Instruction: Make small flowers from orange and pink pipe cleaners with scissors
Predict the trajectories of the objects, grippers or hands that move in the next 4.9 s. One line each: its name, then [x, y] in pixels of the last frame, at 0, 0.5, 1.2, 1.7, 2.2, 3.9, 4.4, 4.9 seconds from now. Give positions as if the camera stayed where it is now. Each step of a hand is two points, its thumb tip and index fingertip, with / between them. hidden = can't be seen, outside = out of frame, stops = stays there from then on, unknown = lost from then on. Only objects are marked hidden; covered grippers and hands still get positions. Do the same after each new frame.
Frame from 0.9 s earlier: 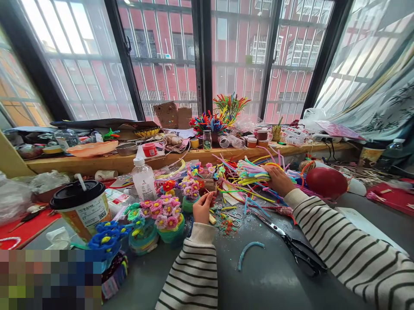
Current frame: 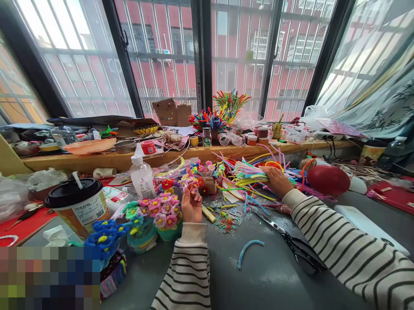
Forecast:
bundle of pastel pipe cleaners: [257, 174] [261, 176] [254, 180] [237, 183] [228, 175] hidden hidden [261, 180]
left hand: [187, 189]/[191, 184] [187, 192]/[197, 190] [209, 189]/[222, 186] [239, 212]/[239, 199] [235, 205]/[224, 190] [213, 197]/[214, 195] [208, 198]/[210, 192] [217, 194]/[220, 189]
right hand: [264, 178]/[259, 168] [266, 178]/[257, 169] [255, 187]/[245, 184] [241, 195]/[231, 193] [240, 191]/[240, 177] unknown

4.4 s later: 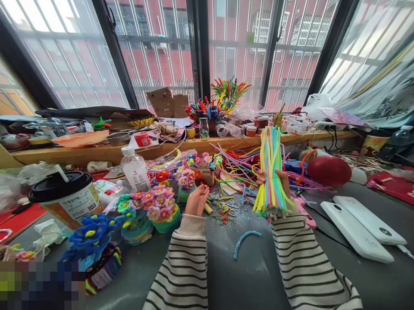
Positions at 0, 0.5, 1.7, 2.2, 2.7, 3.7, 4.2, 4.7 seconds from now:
bundle of pastel pipe cleaners: hidden [259, 172] [239, 167] [233, 167] [234, 172] [241, 171] [241, 163] [235, 162]
left hand: [205, 191]/[206, 185] [213, 186]/[217, 181] [233, 194]/[235, 193] [225, 189]/[230, 189] [227, 191]/[230, 191] [226, 191]/[229, 187] [225, 190]/[229, 185] [230, 195]/[230, 188]

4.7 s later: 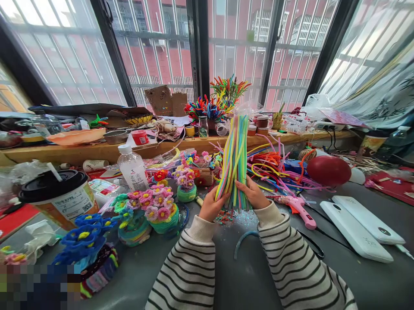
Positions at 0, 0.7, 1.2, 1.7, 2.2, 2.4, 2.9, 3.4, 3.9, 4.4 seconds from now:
bundle of pastel pipe cleaners: [235, 161] [236, 165] [236, 166] [241, 163] [247, 161] stops
left hand: [230, 195]/[230, 187] [226, 194]/[229, 188] [220, 191]/[225, 191] [222, 187]/[226, 184] [227, 192]/[222, 185] [224, 191]/[222, 186] [225, 192]/[224, 189] [226, 192]/[225, 192] [227, 193]/[226, 194] [229, 195]/[228, 194]
right hand: [237, 182]/[234, 174] [241, 183]/[237, 174] [241, 182]/[238, 174] [243, 181]/[241, 172] [245, 178]/[246, 167] [245, 178]/[245, 168] [243, 179]/[243, 169] [244, 178]/[245, 171] [246, 177]/[246, 171] [246, 177]/[247, 168]

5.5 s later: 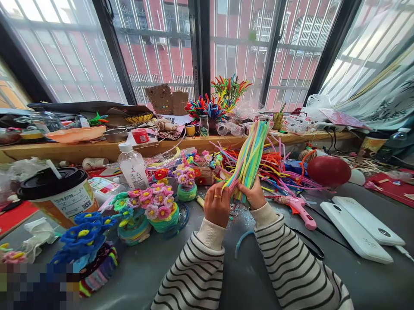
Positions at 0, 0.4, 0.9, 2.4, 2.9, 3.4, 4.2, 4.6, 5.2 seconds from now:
bundle of pastel pipe cleaners: [249, 159] [249, 159] [246, 164] [277, 158] [274, 167] [275, 163] [241, 143] [244, 158] [243, 156]
pink pipe cleaner: hidden hidden hidden [245, 198] [251, 187] [255, 180] [240, 149] [226, 143] [232, 152]
pink pipe cleaner: hidden hidden hidden [244, 201] [251, 189] [255, 181] [240, 151] [227, 144] [233, 153]
left hand: [229, 192]/[229, 189] [227, 192]/[227, 190] [233, 195]/[233, 193] [205, 241]/[210, 237] unknown
right hand: [238, 184]/[248, 170] [235, 186]/[247, 168] [237, 185]/[246, 171] [262, 172]/[267, 168] [262, 173]/[268, 169] [261, 174]/[268, 168] [260, 154]/[253, 145] [258, 164]/[253, 157] [257, 162]/[255, 156]

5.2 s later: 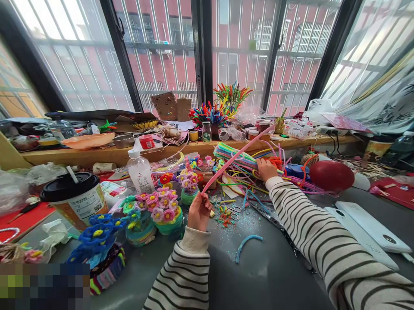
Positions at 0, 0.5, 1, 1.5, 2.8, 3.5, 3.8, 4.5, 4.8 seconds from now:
pink pipe cleaner: [234, 158] [230, 151] [232, 156] [250, 183] [231, 190] [239, 188] [247, 191] [238, 197] [222, 190]
pink pipe cleaner: [234, 158] [231, 152] [233, 157] [250, 184] [231, 191] [239, 189] [247, 192] [239, 198] [251, 186]
left hand: [200, 194]/[204, 196] [200, 195]/[203, 197] [201, 194]/[204, 197] [215, 200]/[215, 202] [200, 197]/[205, 194] [213, 198]/[217, 196] [214, 197]/[223, 201] [234, 212]/[236, 215] [226, 203]/[226, 207]
right hand: [259, 167]/[256, 160] [249, 170]/[250, 161] [244, 171]/[250, 159] [232, 190]/[226, 190] [253, 183]/[250, 183] [256, 182]/[253, 179] [237, 193]/[233, 196] [235, 195]/[232, 197] [243, 188]/[237, 189]

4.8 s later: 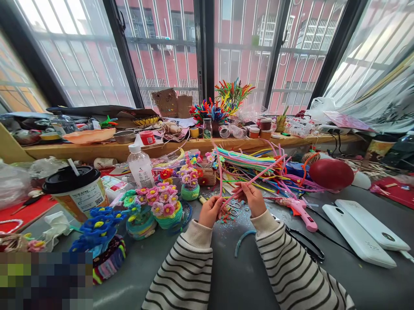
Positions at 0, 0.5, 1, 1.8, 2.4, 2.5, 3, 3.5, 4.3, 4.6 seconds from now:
pink pipe cleaner: [221, 186] [210, 183] [200, 182] [196, 172] [191, 172] [190, 174] [199, 172] [205, 167] [235, 173] [270, 135]
pink pipe cleaner: [251, 183] [249, 184] [238, 186] [220, 204] [222, 204] [222, 204] [219, 199] [211, 195] [235, 203] [223, 195]
left hand: [225, 198]/[226, 203] [217, 196]/[217, 198] [210, 193]/[214, 196] [213, 196]/[212, 190] [211, 195]/[210, 194] [210, 196]/[210, 194] [215, 196]/[218, 193] [215, 195]/[221, 198] [235, 209]/[240, 215] [225, 201]/[230, 206]
right hand: [243, 185]/[237, 185] [260, 177]/[254, 179] [241, 186]/[233, 194] [226, 206]/[221, 213] [229, 208]/[224, 215] [230, 207]/[225, 215] [228, 204]/[224, 218] [225, 204]/[218, 211] [228, 181]/[224, 188] [265, 136]/[265, 136]

